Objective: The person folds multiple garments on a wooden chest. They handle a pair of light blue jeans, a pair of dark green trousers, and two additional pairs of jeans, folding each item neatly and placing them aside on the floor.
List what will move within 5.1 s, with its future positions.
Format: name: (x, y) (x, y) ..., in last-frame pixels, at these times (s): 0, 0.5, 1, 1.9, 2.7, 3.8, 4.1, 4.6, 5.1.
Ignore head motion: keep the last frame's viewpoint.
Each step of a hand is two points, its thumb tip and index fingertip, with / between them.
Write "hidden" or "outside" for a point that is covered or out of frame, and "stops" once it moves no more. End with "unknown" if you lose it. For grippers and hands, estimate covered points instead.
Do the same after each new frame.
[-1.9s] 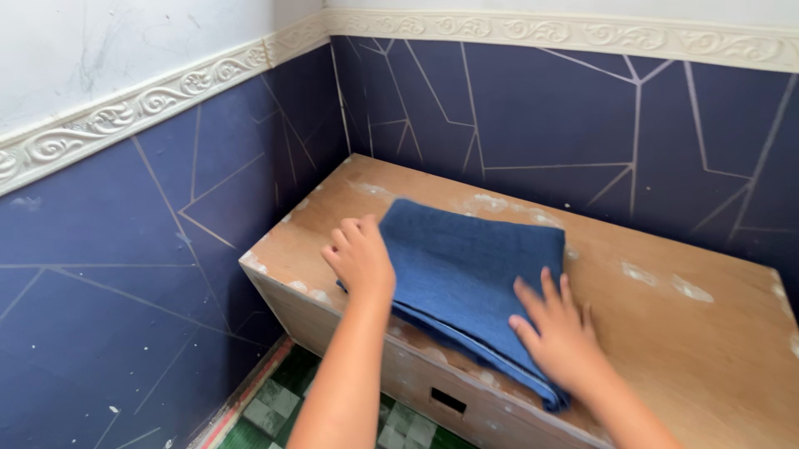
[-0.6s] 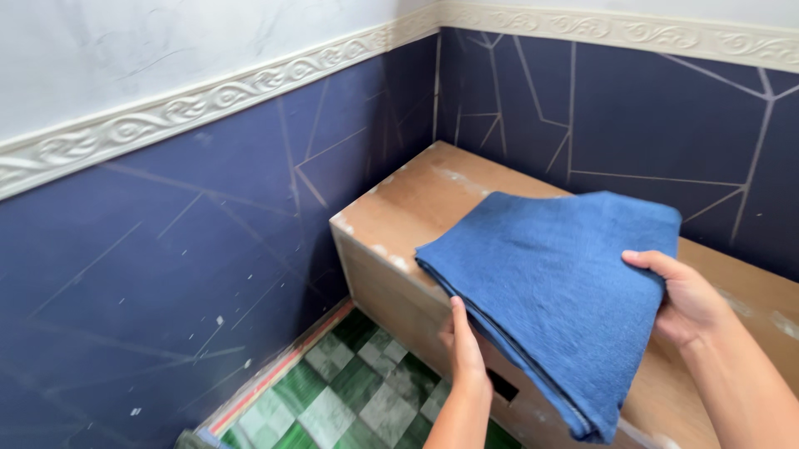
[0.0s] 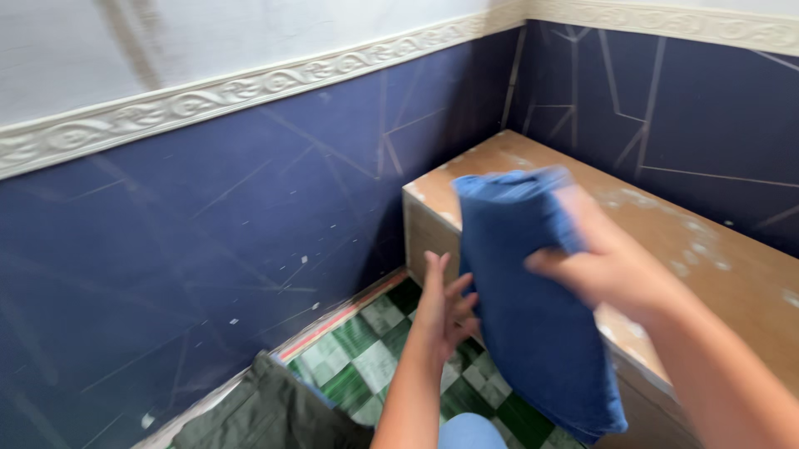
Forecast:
folded dark blue jeans: (531, 299) (314, 392) (242, 433) outside (327, 403) hidden hidden hidden hidden
left hand: (425, 259)/(442, 264) (286, 377)/(343, 339) (162, 430)/(189, 404) outside (583, 311)/(578, 259) outside outside outside outside
right hand: (527, 258)/(520, 182) (383, 348)/(396, 286) (305, 385)/(309, 342) (370, 438)/(359, 417) (634, 339)/(628, 308) outside outside outside outside

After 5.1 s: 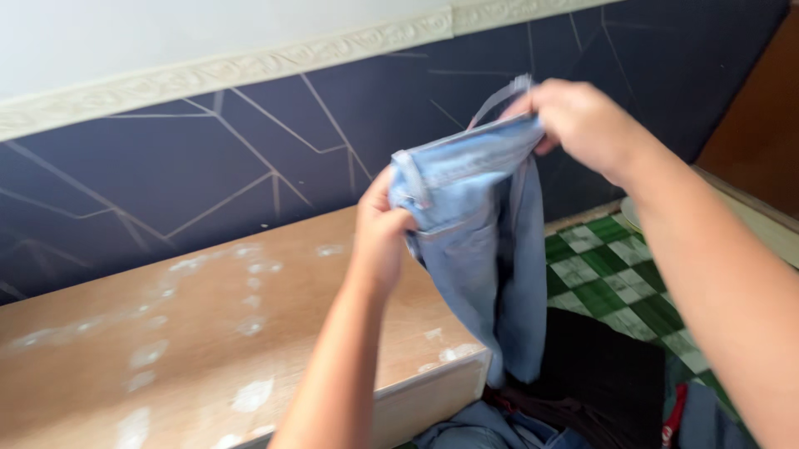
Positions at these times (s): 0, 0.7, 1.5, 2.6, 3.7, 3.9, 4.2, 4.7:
light blue denim shorts with red label: (481, 231) (369, 304) (275, 358) (380, 305) (315, 323) (327, 321) (351, 316) (198, 86)
left hand: (416, 216)/(426, 169) outside/(7, 194) outside (82, 275)/(82, 250) (127, 206)/(109, 237) (112, 214)/(104, 215) (112, 286)/(96, 274) outside
right hand: (532, 119)/(505, 120) (441, 223)/(432, 215) (387, 140)/(383, 133) (474, 145)/(465, 157) (367, 396)/(386, 328) (415, 290)/(410, 276) (399, 260)/(394, 241) outside

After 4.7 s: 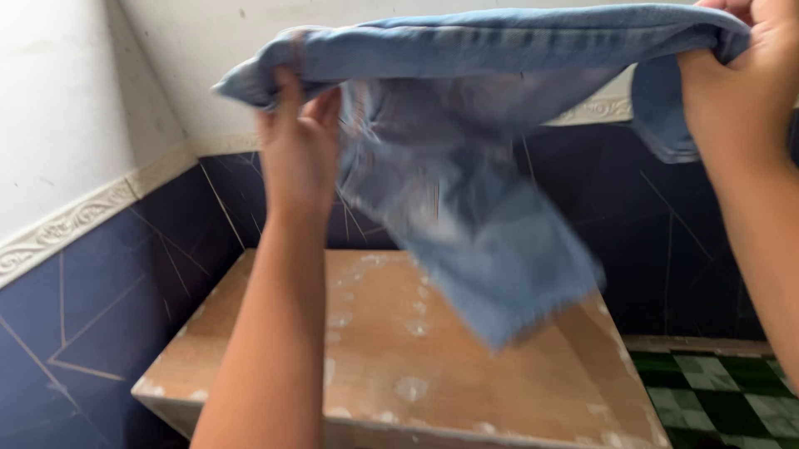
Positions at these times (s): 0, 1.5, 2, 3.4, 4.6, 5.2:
light blue denim shorts with red label: (468, 137) (445, 342) (438, 307) (447, 318) (434, 324) (434, 324)
left hand: (285, 85)/(287, 61) (302, 433)/(302, 426) (279, 292)/(280, 285) (459, 395)/(448, 375) (417, 334)/(393, 315) (472, 370)/(444, 329)
right hand: (678, 44)/(697, 40) (605, 432)/(593, 434) (556, 227)/(550, 219) (543, 287)/(560, 283) (501, 325)/(509, 292) (553, 332)/(595, 309)

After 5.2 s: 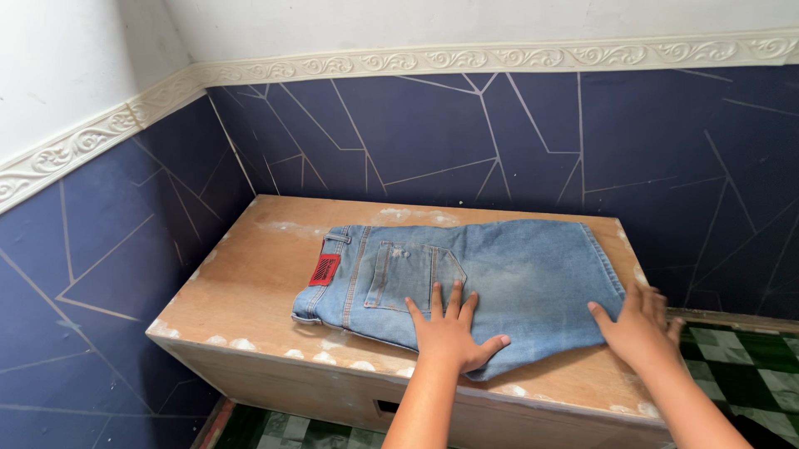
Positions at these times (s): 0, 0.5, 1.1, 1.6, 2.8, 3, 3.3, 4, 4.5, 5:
light blue denim shorts with red label: (468, 289) (467, 292) (507, 296) (525, 304) (466, 314) (464, 309) (464, 309) (464, 309) (464, 309) (467, 315)
left hand: (506, 341)/(473, 295) (510, 343)/(473, 292) (574, 373)/(553, 330) (582, 357)/(565, 311) (494, 304)/(477, 255) (524, 320)/(506, 283) (525, 337)/(497, 286) (523, 327)/(503, 302) (474, 381)/(474, 330) (478, 375)/(434, 304)
right hand: (590, 303)/(637, 282) (604, 293)/(628, 283) (685, 277)/(673, 269) (687, 310)/(680, 305) (514, 318)/(511, 281) (518, 311)/(515, 279) (489, 262)/(487, 230) (552, 332)/(570, 296) (508, 392)/(494, 339) (504, 331)/(498, 311)

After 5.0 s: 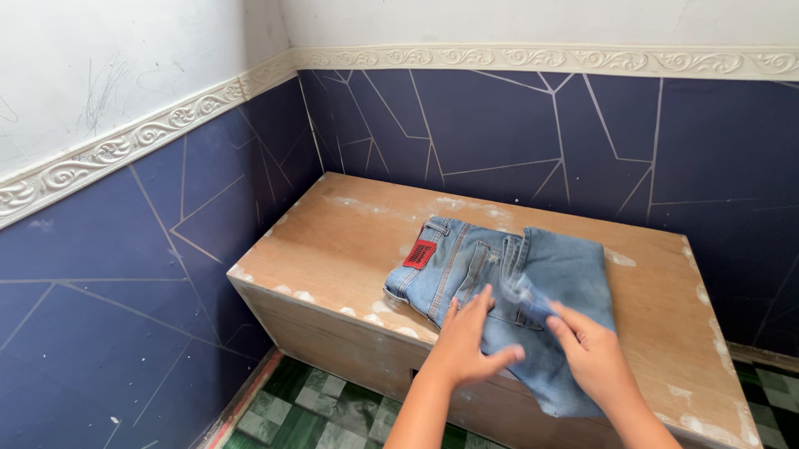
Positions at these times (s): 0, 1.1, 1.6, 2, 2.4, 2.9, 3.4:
light blue denim shorts with red label: (512, 306) (501, 301) (499, 297) (497, 281) (466, 254) (318, 363) outside
left hand: (519, 355)/(484, 286) (493, 314)/(470, 276) (474, 305)/(442, 268) (429, 326)/(416, 302) (399, 320)/(416, 325) (210, 440)/(226, 415) outside
right hand: (550, 321)/(545, 303) (532, 269)/(551, 237) (481, 378)/(490, 316) (513, 326)/(502, 317) (504, 240)/(479, 233) (348, 330)/(331, 320) outside

